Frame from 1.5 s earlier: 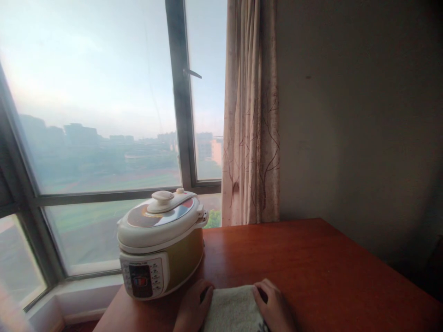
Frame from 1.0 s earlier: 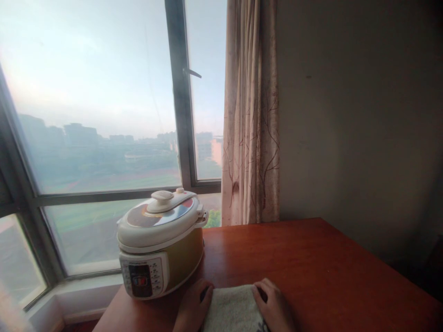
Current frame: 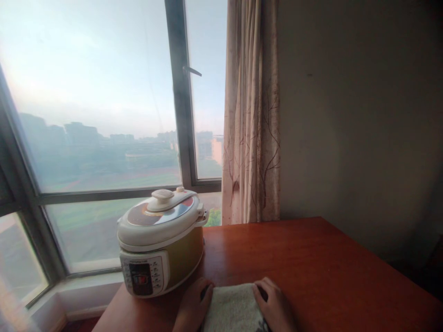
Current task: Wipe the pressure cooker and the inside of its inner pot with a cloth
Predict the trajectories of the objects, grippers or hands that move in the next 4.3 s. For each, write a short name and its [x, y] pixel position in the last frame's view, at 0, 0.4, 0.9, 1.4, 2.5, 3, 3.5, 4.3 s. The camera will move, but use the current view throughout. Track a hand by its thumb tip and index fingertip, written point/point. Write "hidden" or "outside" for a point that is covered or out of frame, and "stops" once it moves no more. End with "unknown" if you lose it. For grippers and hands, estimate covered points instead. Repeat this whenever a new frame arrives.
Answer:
white and gold electric pressure cooker: [162, 243] [162, 243] [162, 243] [162, 243] [162, 243] [164, 246] [202, 238] [227, 237]
right hand: [254, 284]/[251, 292] [254, 284]/[250, 291] [254, 284]/[250, 292] [255, 284]/[251, 292] [212, 221]/[211, 223] [205, 221]/[204, 221] [236, 197]/[235, 200] [265, 209]/[265, 211]

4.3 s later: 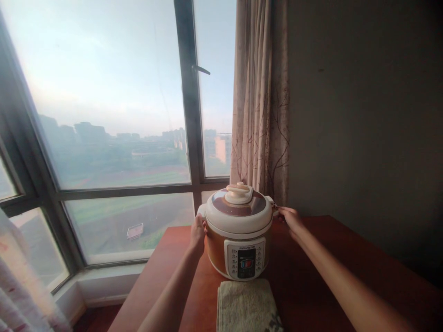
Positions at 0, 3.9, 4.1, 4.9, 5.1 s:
white and gold electric pressure cooker: [237, 233] [240, 239] [240, 239] [241, 247] [241, 247]
pale cloth with dark pattern: [247, 307] [260, 190] [263, 188] [266, 192] [266, 192]
right hand: [275, 207]/[275, 209] [262, 194]/[260, 192] [262, 192]/[265, 194] [267, 199]/[267, 198] [268, 199]/[267, 198]

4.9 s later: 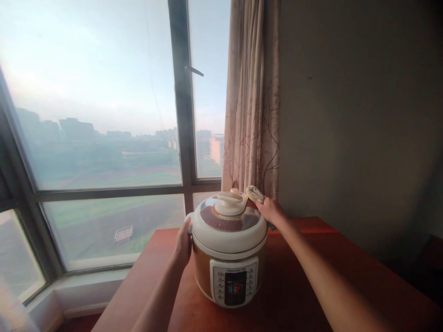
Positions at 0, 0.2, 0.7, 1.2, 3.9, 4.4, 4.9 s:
pale cloth with dark pattern: [255, 195] [255, 194] [257, 210] [256, 218] [226, 231] [213, 210] [232, 256]
right hand: [256, 202]/[257, 200] [257, 201]/[256, 200] [254, 225]/[248, 208] [257, 239]/[245, 211] [209, 262]/[198, 232] [183, 222]/[187, 211] [218, 297]/[204, 269]

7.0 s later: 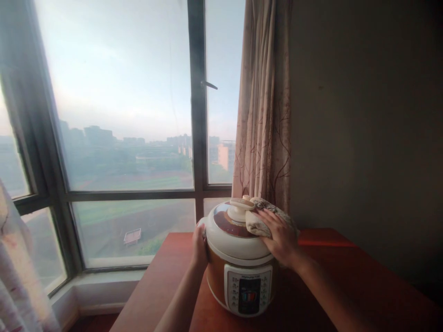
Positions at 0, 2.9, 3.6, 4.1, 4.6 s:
pale cloth with dark pattern: [264, 218] [237, 225] [271, 211] [240, 190] [241, 195]
left hand: [203, 223]/[210, 219] [203, 219]/[202, 218] [211, 218]/[214, 212] stops
right hand: [261, 234]/[251, 213] [215, 253]/[207, 227] [268, 209]/[263, 200] [233, 187]/[234, 188] [240, 197]/[235, 198]

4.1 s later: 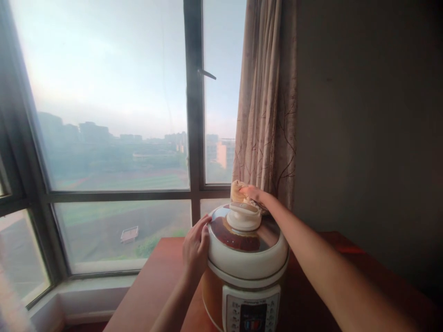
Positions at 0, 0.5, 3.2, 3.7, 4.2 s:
pale cloth with dark pattern: [240, 192] [243, 198] [247, 201] [276, 223] [266, 211]
right hand: [233, 189]/[234, 189] [241, 202]/[236, 202] [237, 195]/[233, 198] [277, 243]/[263, 219] [270, 226]/[256, 207]

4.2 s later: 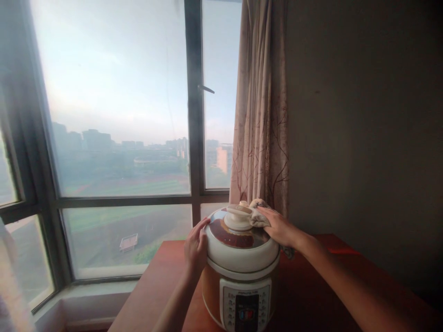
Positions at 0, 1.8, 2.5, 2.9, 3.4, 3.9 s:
pale cloth with dark pattern: [260, 213] [226, 201] [270, 227] [262, 214] [255, 207] [264, 234]
right hand: [265, 227]/[252, 209] [225, 202]/[226, 203] [273, 249]/[257, 225] [262, 222]/[250, 210] [259, 219]/[250, 204] [255, 258]/[243, 227]

